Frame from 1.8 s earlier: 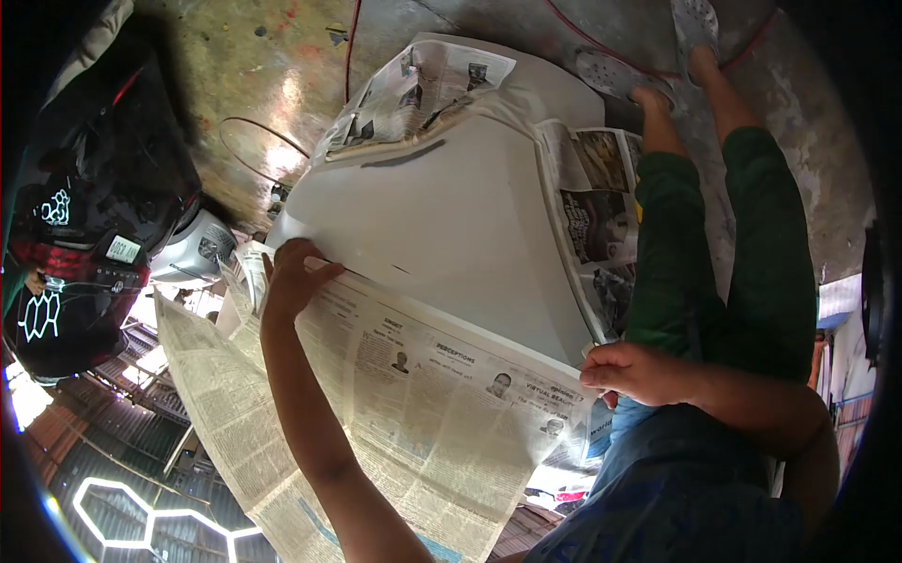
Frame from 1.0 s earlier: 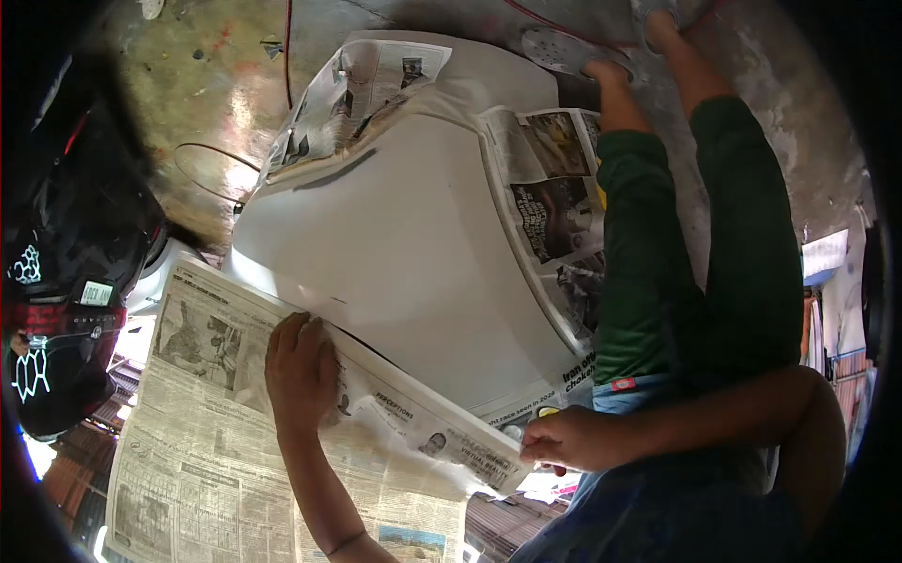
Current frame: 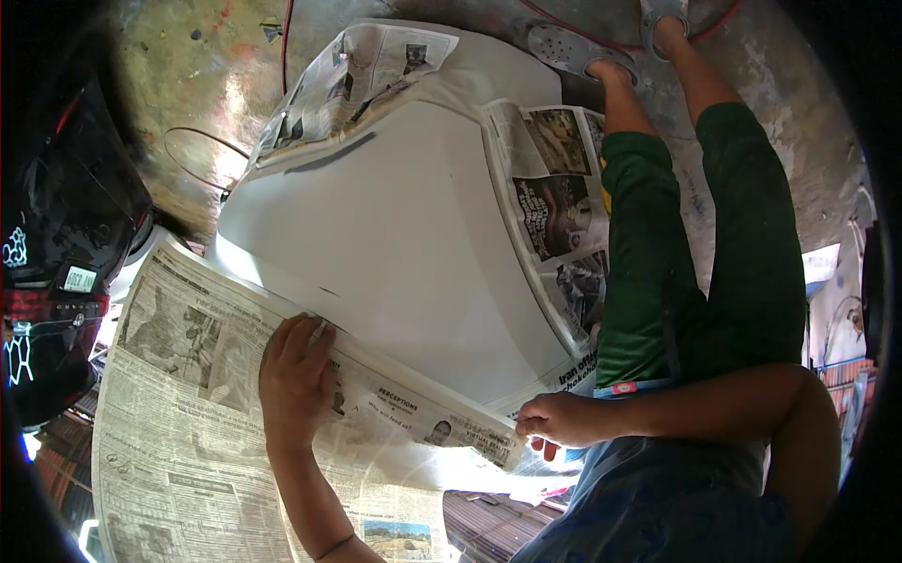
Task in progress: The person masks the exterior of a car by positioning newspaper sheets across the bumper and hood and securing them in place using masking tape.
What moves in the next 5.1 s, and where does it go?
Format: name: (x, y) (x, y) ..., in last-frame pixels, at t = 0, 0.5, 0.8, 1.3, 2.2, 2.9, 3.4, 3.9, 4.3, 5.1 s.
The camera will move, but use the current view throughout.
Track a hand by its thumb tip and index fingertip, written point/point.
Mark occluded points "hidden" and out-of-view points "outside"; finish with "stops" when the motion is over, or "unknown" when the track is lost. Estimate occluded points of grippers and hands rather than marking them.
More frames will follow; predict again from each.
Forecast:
large newspaper sheet with taped edge: (251, 443) (263, 441) (267, 443) (270, 445) (279, 426) (273, 432) (290, 410) (304, 397) (265, 508) (246, 469)
roll of masking tape: hidden hidden hidden hidden hidden hidden hidden (533, 357) (375, 399) (168, 423)
left hand: (322, 358)/(326, 330) (360, 362)/(354, 343) (357, 371)/(357, 343) (368, 381)/(375, 354) (392, 390)/(386, 366) (436, 430)/(433, 401) (465, 449)/(461, 424) (495, 470)/(498, 446) (379, 524)/(337, 512) (291, 511)/(284, 500)
right hand: (518, 429)/(521, 438) (504, 438)/(504, 447) (498, 445)/(496, 455) (492, 443)/(490, 451) (483, 442)/(485, 451) (484, 441)/(486, 447) (486, 439)/(487, 445) (481, 400)/(474, 375) (109, 471)/(123, 432) (167, 440)/(155, 405)

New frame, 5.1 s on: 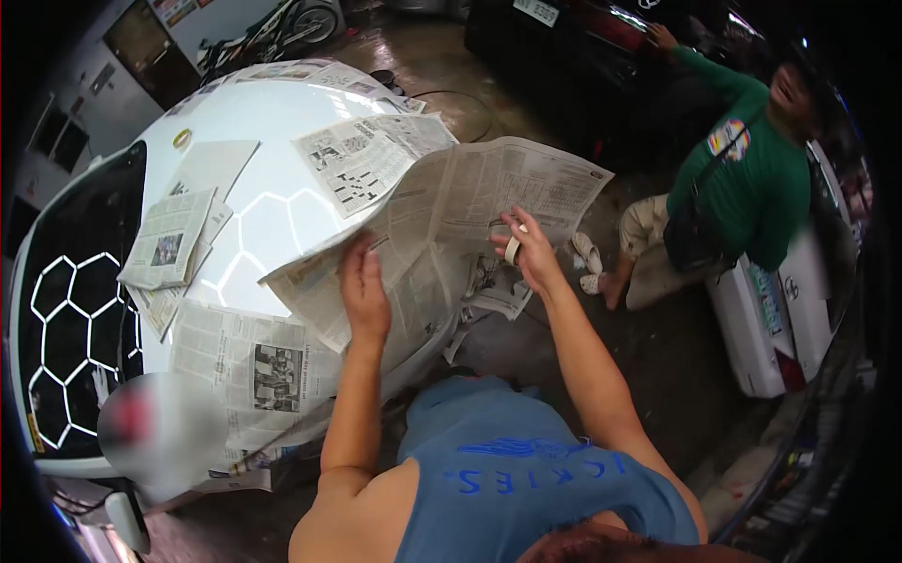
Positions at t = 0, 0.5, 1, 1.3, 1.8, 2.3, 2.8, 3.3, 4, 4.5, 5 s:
large newspaper sheet with taped edge: (430, 232) (424, 244) (424, 209) (436, 217) (442, 189) (444, 192) (424, 188) (404, 199) (359, 251) (384, 246) (429, 235)
newspaper sheet with crossword and horoscope: (369, 158) (369, 158) (369, 158) (369, 158) (369, 158) (378, 150) (377, 106) (437, 159) stops
roll of masking tape: (513, 249) (490, 240) (470, 231) (458, 227) (493, 200) (502, 210) (419, 200) (394, 169) (373, 163) (481, 229) (531, 315)
left hand: (382, 259)/(379, 240) (203, 503)/(27, 333) (504, 150)/(495, 61) (517, 127)/(526, 53) (365, 179)/(347, 159) (369, 175)/(370, 170) (347, 64)/(350, 57) (464, 230)/(466, 210) (300, 246)/(273, 253) (279, 262)/(251, 263) (516, 266)/(523, 256)
right hand: (514, 224)/(514, 208) (429, 236)/(431, 209) (422, 253)/(407, 232) (438, 268)/(421, 255) (486, 225)/(465, 202) (492, 234)/(474, 215) (402, 227)/(391, 209) (363, 196)/(368, 166) (345, 190)/(344, 162) (471, 252)/(458, 249) (511, 306)/(507, 304)

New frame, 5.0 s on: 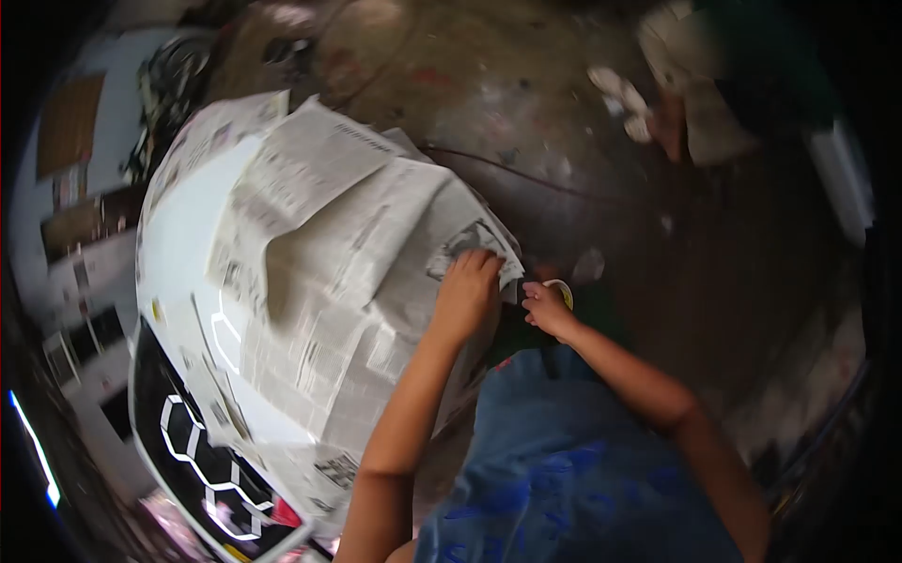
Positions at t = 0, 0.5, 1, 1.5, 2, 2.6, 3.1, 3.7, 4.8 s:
large newspaper sheet with taped edge: (366, 303) (446, 283) (444, 287) (440, 288) (435, 284) (438, 279) (447, 276) (435, 279) (436, 282)
roll of masking tape: (557, 296) (524, 343) (479, 358) (472, 342) hidden hidden hidden (456, 321) (455, 308)
left hand: (491, 282)/(497, 261) (511, 257)/(513, 253) (437, 211)/(436, 212) (427, 214)/(425, 214) (427, 214)/(423, 214) (428, 217)/(433, 215) (443, 237)/(458, 231) (423, 211)/(421, 211) (418, 214)/(411, 217)
right hand: (523, 302)/(522, 288) (500, 352)/(495, 336) (472, 339)/(462, 335) (464, 327)/(454, 305) (453, 332)/(452, 298) (450, 314)/(445, 288) (453, 310)/(447, 287) (443, 307)/(442, 277) (450, 291)/(444, 274)

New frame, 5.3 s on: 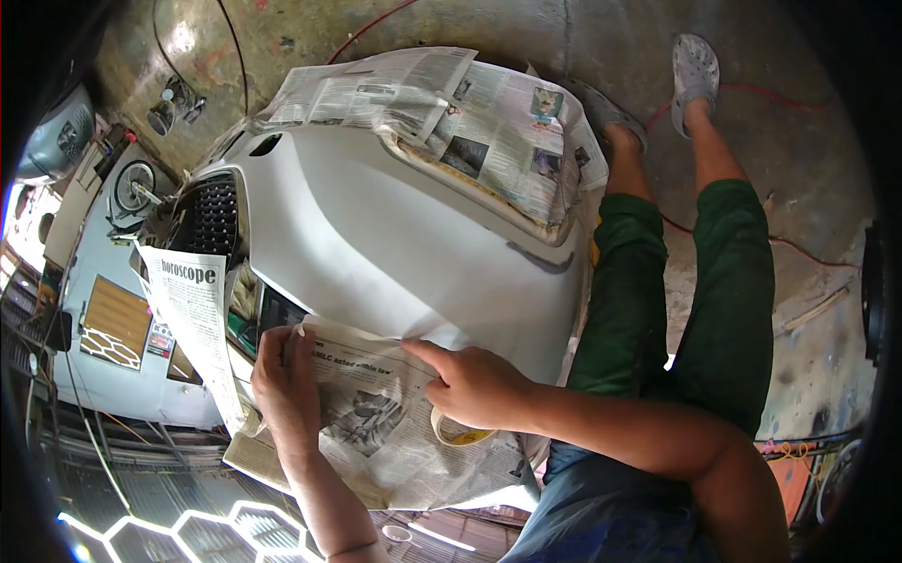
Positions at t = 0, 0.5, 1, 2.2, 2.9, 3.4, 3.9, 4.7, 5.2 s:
large newspaper sheet with taped edge: (388, 436) (388, 447) (391, 445) (386, 454) (402, 462) (410, 464) (403, 463) (381, 436) (379, 428)
roll of masking tape: (461, 425) (453, 425) (455, 419) hidden (613, 358) (679, 405) (703, 483) hidden hidden
left hand: (297, 333)/(296, 336) (323, 404)/(325, 403) (302, 377)/(307, 387) (307, 341)/(297, 337) (381, 377)/(380, 366) (435, 385)/(435, 375) (510, 425)/(514, 414) (531, 430)/(525, 424) (529, 458)/(524, 445)
right hand: (435, 388)/(415, 346) (428, 393)/(408, 346) (424, 382)/(406, 344) (394, 400)/(368, 355) (599, 311)/(562, 248) (680, 357)/(657, 293) (716, 432)/(719, 384) unknown

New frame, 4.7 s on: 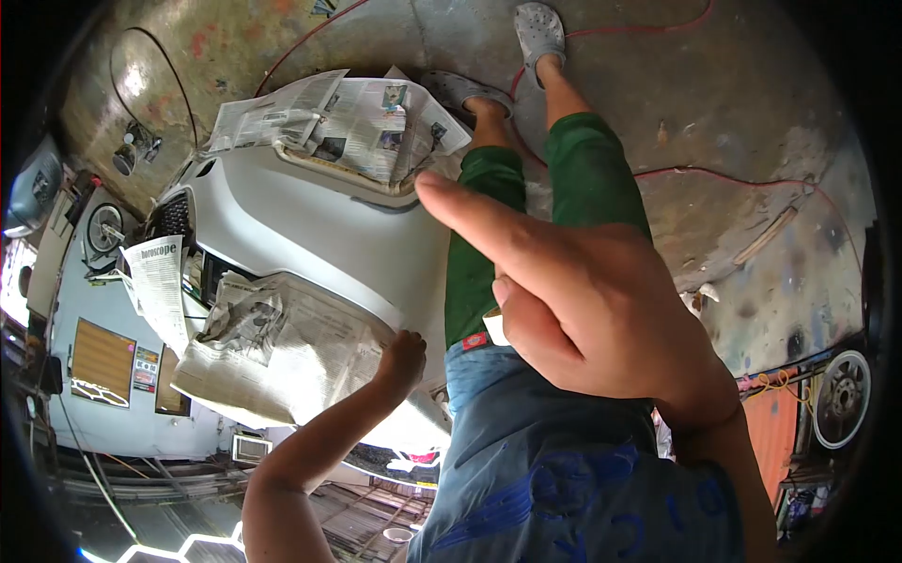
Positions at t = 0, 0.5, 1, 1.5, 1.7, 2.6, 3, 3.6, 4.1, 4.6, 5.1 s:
large newspaper sheet with taped edge: (289, 359) (294, 361) (357, 433) (357, 433) (357, 433) (357, 433) (357, 433) (357, 433) (357, 433) (355, 439) (346, 436)
roll of masking tape: (500, 329) (525, 327) (397, 372) (383, 522) (430, 524) (494, 516) (500, 510) (477, 488) (398, 513) (355, 456) (358, 451)
short strip of masking tape: hidden hidden hidden hidden hidden hidden hidden (492, 523) (480, 428) (450, 425) (423, 422)
left hand: (419, 355)/(415, 351) (431, 387)/(427, 377) (451, 368)/(450, 359) (412, 519)/(392, 515) (451, 518)/(439, 519) (505, 507)/(501, 504) (514, 505)/(513, 501) (491, 523)/(491, 522) (479, 431)/(468, 425) (434, 434)/(415, 417) (419, 424)/(413, 419)
right hand: (525, 279)/(434, 199) (545, 286)/(458, 155) (451, 401)/(357, 353) (419, 533)/(407, 533) (460, 527)/(450, 528) (518, 515)/(507, 516) (521, 514)/(511, 510) (475, 491)/(463, 478) (429, 502)/(419, 504) (390, 443)/(374, 454) (396, 440)/(375, 450)

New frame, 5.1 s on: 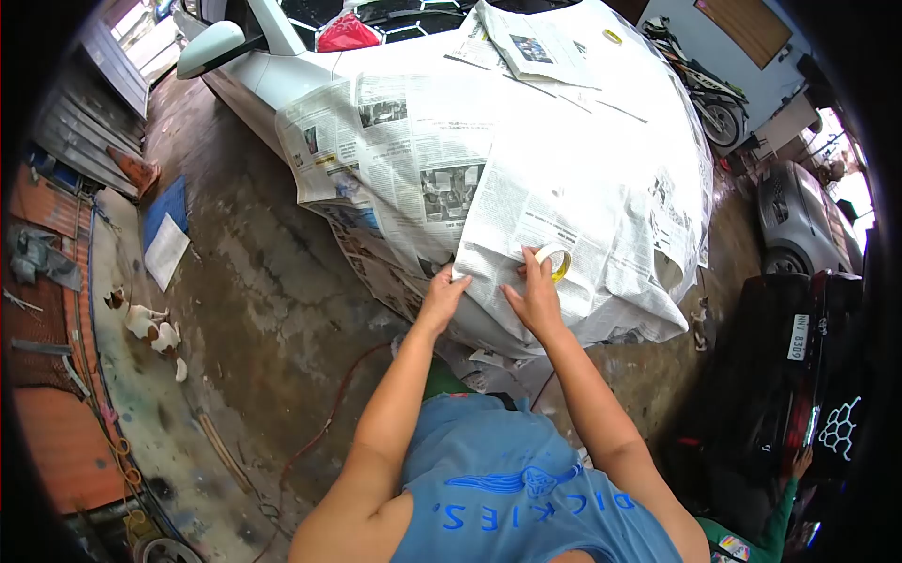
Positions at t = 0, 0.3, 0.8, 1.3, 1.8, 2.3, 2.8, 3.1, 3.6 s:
roll of masking tape: (552, 262) (550, 259) (520, 253) (532, 262) (452, 286) (443, 311) (434, 327) (467, 372) (447, 374)
short strip of masking tape: (459, 273) (446, 257) (447, 262) hidden hidden hidden hidden hidden hidden
left hand: (467, 275)/(472, 267) (449, 257)/(449, 255) (441, 255)/(443, 253) (452, 261)/(461, 259) (454, 259)/(459, 254) (468, 271)/(455, 256) (454, 267)/(448, 265) (439, 350)/(446, 342) (417, 358)/(422, 352)
right hand: (506, 288)/(526, 248) (500, 283)/(523, 241) (474, 275)/(492, 227) (481, 268)/(510, 233) (454, 277)/(447, 280) (454, 270)/(433, 281) (431, 318)/(443, 315) (438, 385)/(456, 365) (411, 391)/(423, 380)

